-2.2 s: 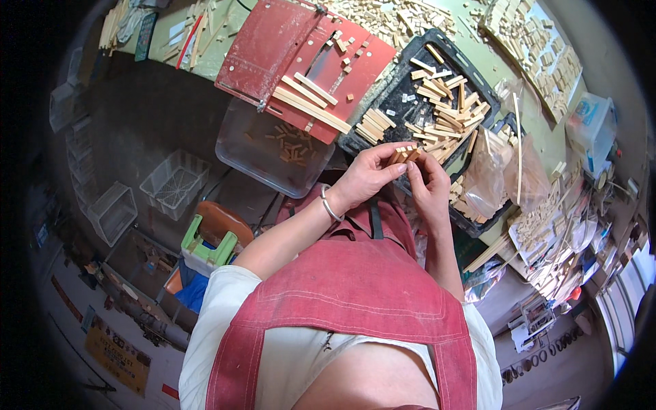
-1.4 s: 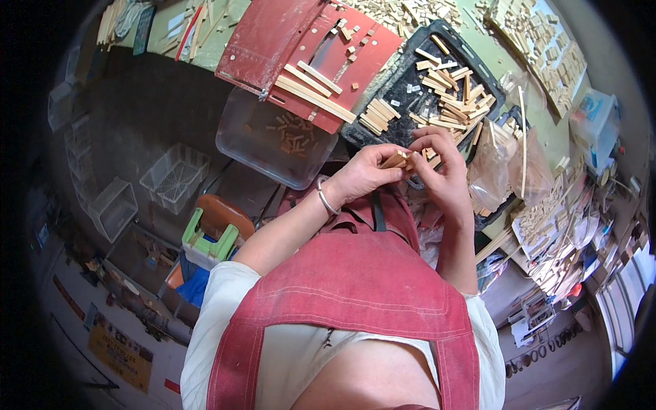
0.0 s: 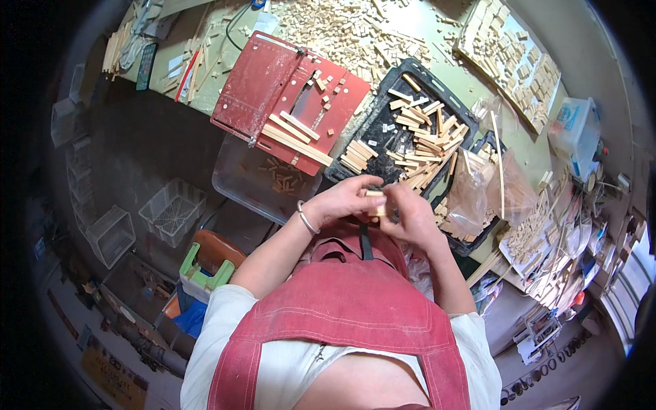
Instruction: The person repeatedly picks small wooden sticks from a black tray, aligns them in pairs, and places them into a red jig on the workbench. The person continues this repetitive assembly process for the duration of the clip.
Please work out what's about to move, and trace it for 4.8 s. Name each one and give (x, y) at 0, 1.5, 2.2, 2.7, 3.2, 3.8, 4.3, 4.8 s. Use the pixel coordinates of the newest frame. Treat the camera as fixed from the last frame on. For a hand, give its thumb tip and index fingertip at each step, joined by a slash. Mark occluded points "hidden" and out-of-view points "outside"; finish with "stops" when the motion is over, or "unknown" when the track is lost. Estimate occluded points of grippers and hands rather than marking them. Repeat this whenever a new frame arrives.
small bunch of wooden sticks: (376, 202) (375, 130) stops
small bunch of wooden sticks: hidden (413, 144) (388, 161) (385, 165) (382, 174) (404, 180) (389, 168) (391, 122)
left hand: (379, 198)/(382, 187) (378, 174)/(378, 153) (387, 170)/(390, 158) (382, 172)/(385, 160) (383, 178)/(384, 170) (370, 175)/(371, 173) (381, 184)/(383, 170) (382, 189)/(377, 165)
right hand: (383, 216)/(387, 191) (402, 141)/(410, 134) (383, 178)/(392, 158) (383, 180)/(388, 161) (384, 187)/(383, 175) (398, 185)/(395, 179) (384, 179)/(387, 165) (391, 131)/(397, 131)

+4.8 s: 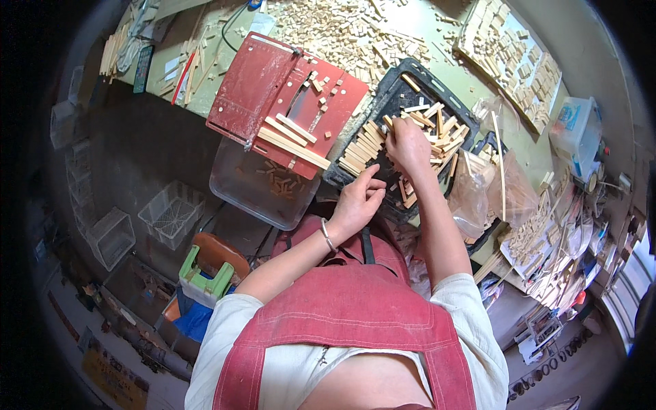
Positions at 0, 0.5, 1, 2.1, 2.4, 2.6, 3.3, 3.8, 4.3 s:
small bunch of wooden sticks: hidden hidden (417, 119) (387, 173) (390, 182) (390, 184) (387, 187) (385, 187) (372, 184)
left hand: (381, 191)/(376, 167) (370, 199)/(366, 174) (368, 202)/(366, 181) (387, 181)/(392, 168) (386, 186)/(392, 176) (387, 186)/(393, 177) (382, 178)/(390, 176) (383, 184)/(389, 175) (375, 185)/(380, 176)
right hand: (390, 133)/(396, 132) (393, 136)/(398, 130) (411, 128)/(417, 118) (380, 185)/(394, 161) (389, 189)/(390, 168) (394, 190)/(392, 176) (400, 196)/(404, 182) (410, 192)/(409, 182) (377, 200)/(385, 182)

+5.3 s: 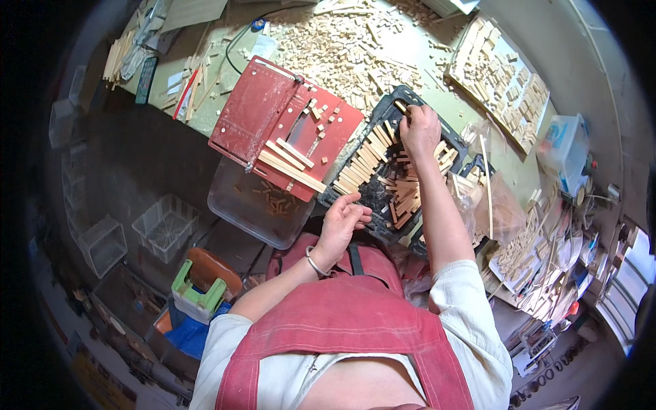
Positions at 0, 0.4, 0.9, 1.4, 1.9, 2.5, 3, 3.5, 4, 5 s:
short wooden stick: (403, 108) (391, 118) stops
small bunch of wooden sticks: hidden hidden (414, 136) (415, 153) (393, 183) (392, 201) (366, 236) (346, 277) (333, 269) (377, 214)
left hand: (359, 206)/(360, 196) (355, 207)/(356, 198) (359, 206)/(360, 197) (376, 193)/(373, 175) (392, 191)/(393, 180) (387, 206)/(392, 194) (351, 233)/(361, 220) (340, 273)/(353, 266) (338, 279)/(342, 261) (369, 204)/(365, 198)
right hand: (406, 117)/(409, 113) (404, 123)/(407, 117) (415, 141)/(421, 136) (404, 157)/(412, 151) (393, 193)/(400, 186) (390, 212)/(397, 206) (372, 250)/(379, 247) (354, 282)/(356, 283) (337, 284)/(343, 270) (373, 220)/(380, 217)

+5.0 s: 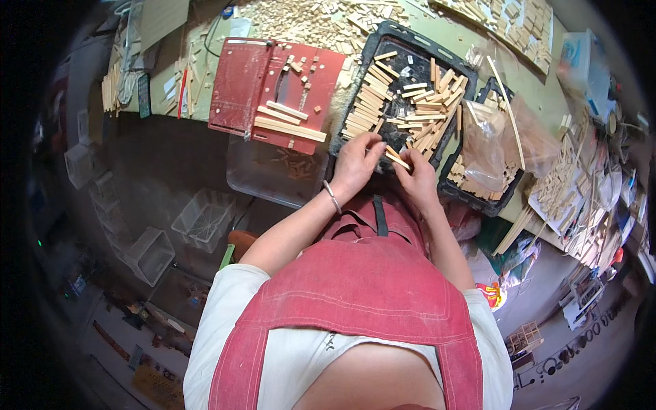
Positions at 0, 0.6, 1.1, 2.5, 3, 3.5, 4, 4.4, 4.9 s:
left hand: (383, 147)/(380, 142) (374, 137)/(368, 136) (381, 152)/(382, 139) (385, 157)/(386, 142) (387, 165)/(387, 149) (385, 168)/(385, 151) stops
right hand: (394, 164)/(401, 160) (396, 163)/(398, 157) (397, 164)/(399, 158) (424, 103)/(429, 102) (415, 124)/(417, 119) (418, 121)/(417, 105) (420, 124)/(423, 112) (416, 134)/(416, 112) (415, 140)/(417, 116)

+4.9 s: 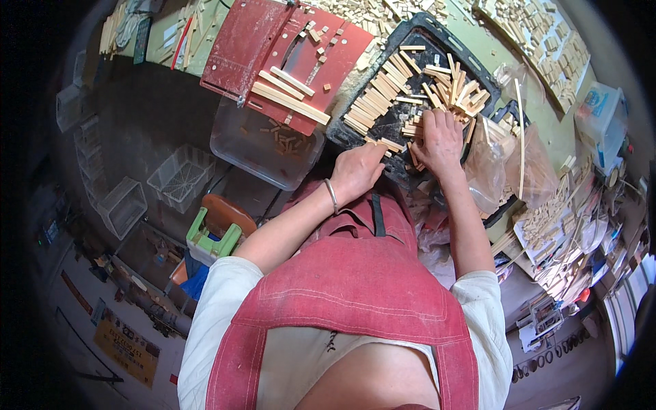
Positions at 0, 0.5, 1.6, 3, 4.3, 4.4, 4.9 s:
handful of wooden sticks: (414, 126) (409, 137) (357, 203) (331, 212) (344, 210) (345, 209) (350, 216)
left hand: (381, 167)/(385, 150) (411, 149)/(411, 126) (368, 224)/(375, 221) (331, 216)/(347, 215) (344, 217)/(370, 215) (345, 217)/(373, 212) (356, 231)/(373, 225)
right hand: (418, 141)/(427, 117) (408, 150)/(425, 134) (370, 210)/(369, 199) (400, 209)/(391, 205) (359, 229)/(362, 216) (360, 226)/(364, 214) (366, 229)/(368, 218)

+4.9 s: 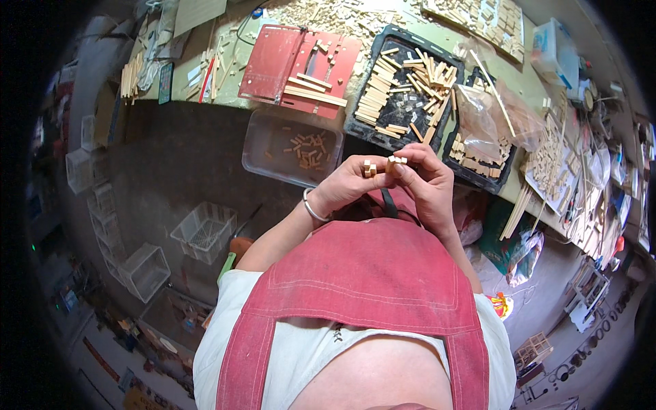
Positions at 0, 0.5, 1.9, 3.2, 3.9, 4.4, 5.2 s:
handful of wooden sticks: (382, 166) (384, 168) (384, 163) (384, 153) (387, 136) (387, 119) (388, 124)
left hand: (391, 176)/(402, 172) (398, 177)/(402, 177) (393, 170)/(404, 164) (382, 151)/(395, 148) (391, 140)/(399, 137) (397, 128)/(405, 129) (366, 131)/(361, 125)
right hand: (398, 167)/(397, 157) (394, 170)/(390, 161) (394, 171)/(394, 149) (398, 162)/(404, 159) (388, 153)/(397, 132) (399, 132)/(399, 121) (396, 116)/(398, 105)

